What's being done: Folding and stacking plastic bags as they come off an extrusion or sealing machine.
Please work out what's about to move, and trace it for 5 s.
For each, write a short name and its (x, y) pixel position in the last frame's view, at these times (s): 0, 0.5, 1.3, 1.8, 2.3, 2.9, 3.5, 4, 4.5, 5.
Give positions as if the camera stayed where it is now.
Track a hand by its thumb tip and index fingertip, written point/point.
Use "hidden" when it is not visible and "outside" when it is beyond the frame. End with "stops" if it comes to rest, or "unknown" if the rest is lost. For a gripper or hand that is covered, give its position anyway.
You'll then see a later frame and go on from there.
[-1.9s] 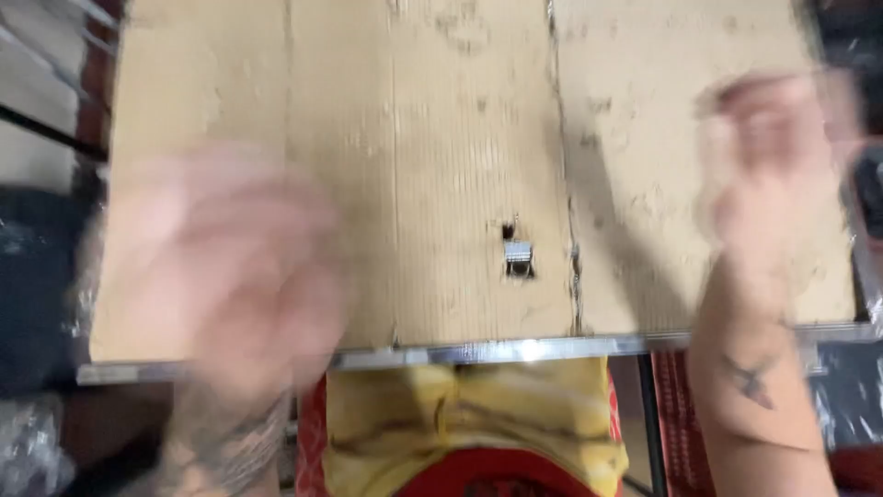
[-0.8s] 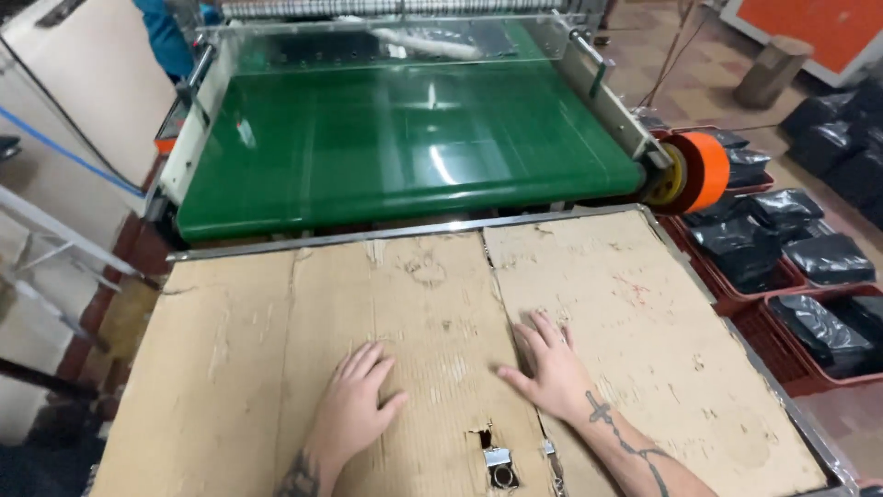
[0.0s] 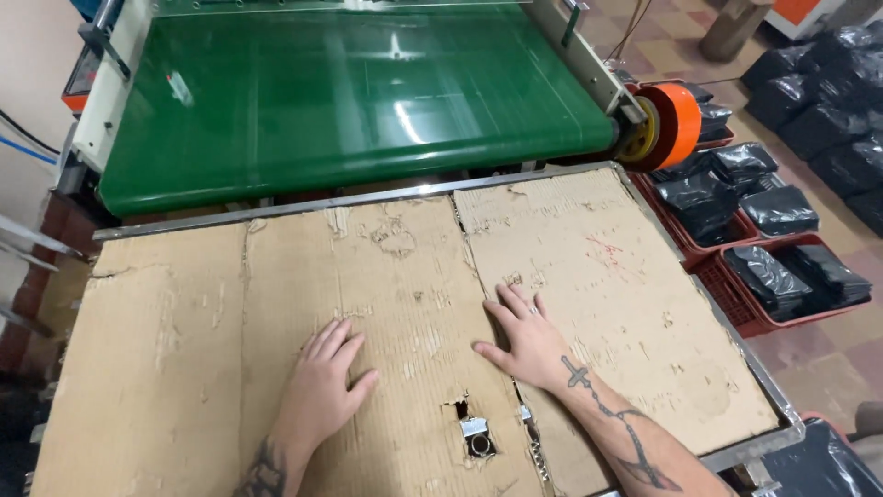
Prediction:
left hand: (374, 370)/(362, 332) (373, 372)/(361, 333) (365, 379)/(354, 341) (351, 382)/(338, 339) unknown

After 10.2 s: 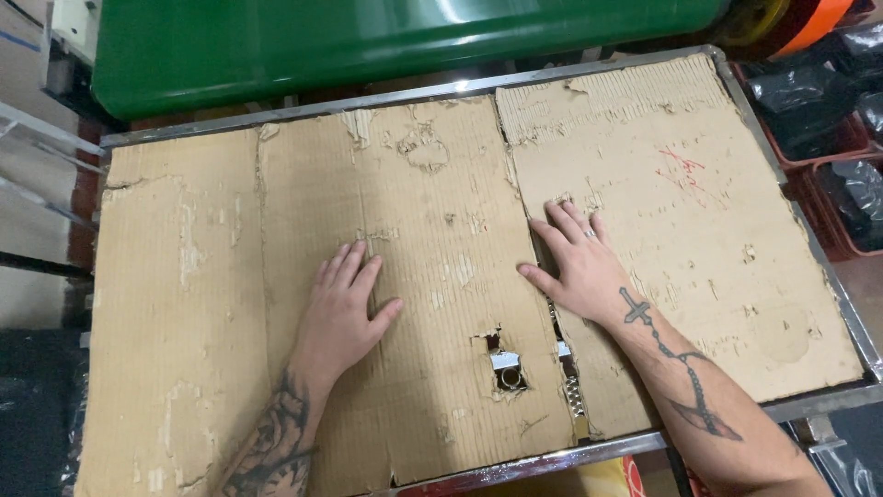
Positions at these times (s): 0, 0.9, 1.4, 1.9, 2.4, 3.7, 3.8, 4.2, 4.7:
bundle of black plastic bags: hidden hidden hidden (274, 16) (281, 224) (360, 280) (353, 277) (336, 319) (346, 316)
bundle of black plastic bags: hidden hidden hidden (531, 0) (556, 96) (574, 210) stops
left hand: (400, 304)/(379, 264) (401, 294)/(382, 267) (330, 104)/(339, 97) (276, 100)/(293, 101) (348, 365)/(335, 351) (242, 220)/(234, 228) (229, 225)/(229, 220) (209, 318)/(204, 306) (342, 299)/(305, 264)
right hand: (520, 272)/(532, 225) (517, 264)/(532, 225) (523, 64)/(508, 65) (543, 72)/(543, 74) (464, 344)/(461, 304) (425, 174)/(433, 165) (421, 176)/(417, 163) (446, 253)/(460, 238) (366, 296)/(361, 254)

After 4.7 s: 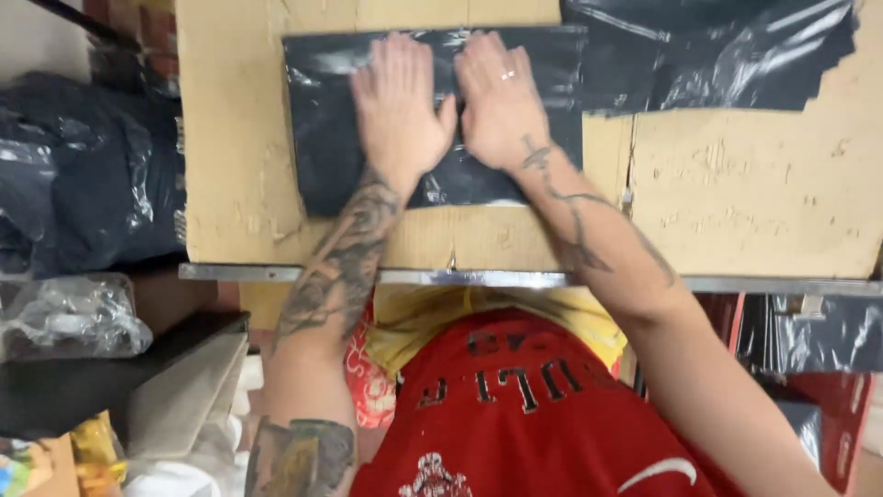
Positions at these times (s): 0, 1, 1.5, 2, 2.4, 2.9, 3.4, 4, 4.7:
bundle of black plastic bags: (439, 121) (482, 135) (488, 144) (483, 147) (490, 165) (543, 239) outside (835, 353) (835, 353)
bundle of black plastic bags: (711, 50) (711, 50) (711, 50) (711, 50) (711, 50) (711, 50) (711, 50) outside (703, 102)
left hand: (439, 102)/(410, 53) (509, 222)/(515, 205) (522, 238)/(505, 215) (502, 227)/(438, 162) (497, 103)/(505, 67) (539, 236)/(545, 209) (501, 221)/(500, 211) (616, 87)/(648, 31) (469, 269)/(506, 208)
right hand: (463, 105)/(467, 57) (521, 166)/(528, 172) (469, 140)/(440, 106) (466, 137)/(471, 50) (523, 98)/(523, 51) (613, 272)/(626, 232) outside (828, 253)/(835, 252) (707, 215)/(703, 204)

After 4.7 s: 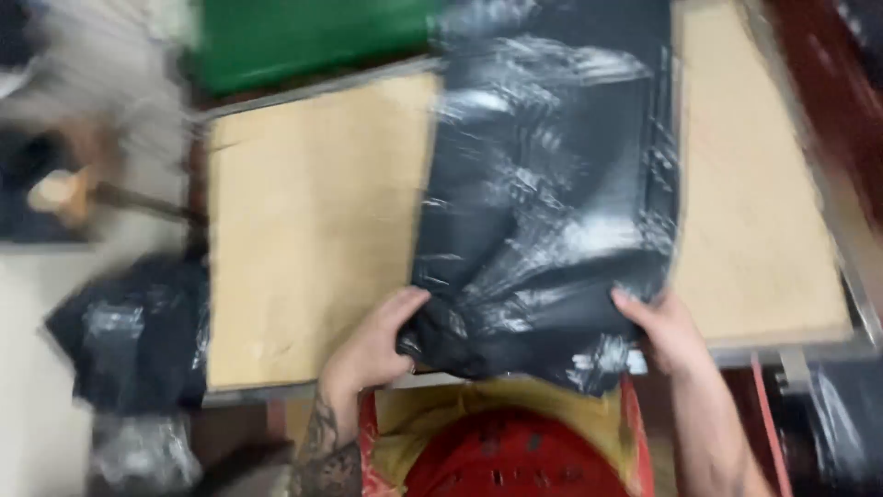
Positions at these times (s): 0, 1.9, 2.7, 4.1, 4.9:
bundle of black plastic bags: (552, 193) (528, 247) (535, 267) (542, 301) (536, 269)
left hand: (403, 354)/(427, 298) (420, 338)/(417, 311) (412, 330)/(416, 305) (387, 369)/(409, 377) (403, 369)/(424, 362)

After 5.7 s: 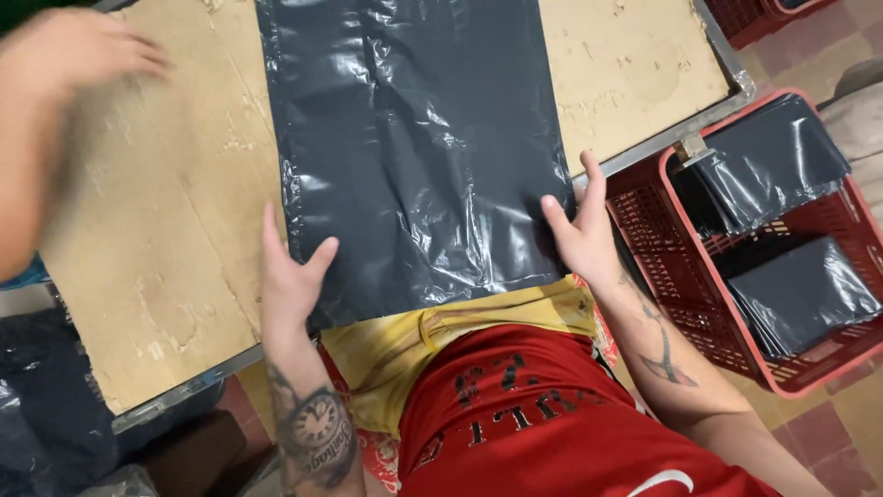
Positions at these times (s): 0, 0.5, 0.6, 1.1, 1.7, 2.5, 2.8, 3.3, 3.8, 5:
bundle of black plastic bags: (417, 145) (422, 193) (441, 192) (416, 75) (416, 64) (405, 76) (408, 69) (410, 60) (409, 56) (411, 75)
left hand: (328, 236)/(270, 204) (221, 430)/(231, 374) (203, 358)/(233, 301) (291, 12)/(279, 22) outside (327, 95)/(296, 57) (349, 145)/(328, 108) outside (266, 0)/outside (326, 141)/(292, 144)
right hand: (547, 199)/(581, 155) (794, 270)/(774, 265) (742, 201)/(709, 159) outside outside (504, 88)/(507, 46) (512, 126)/(506, 96) outside unknown

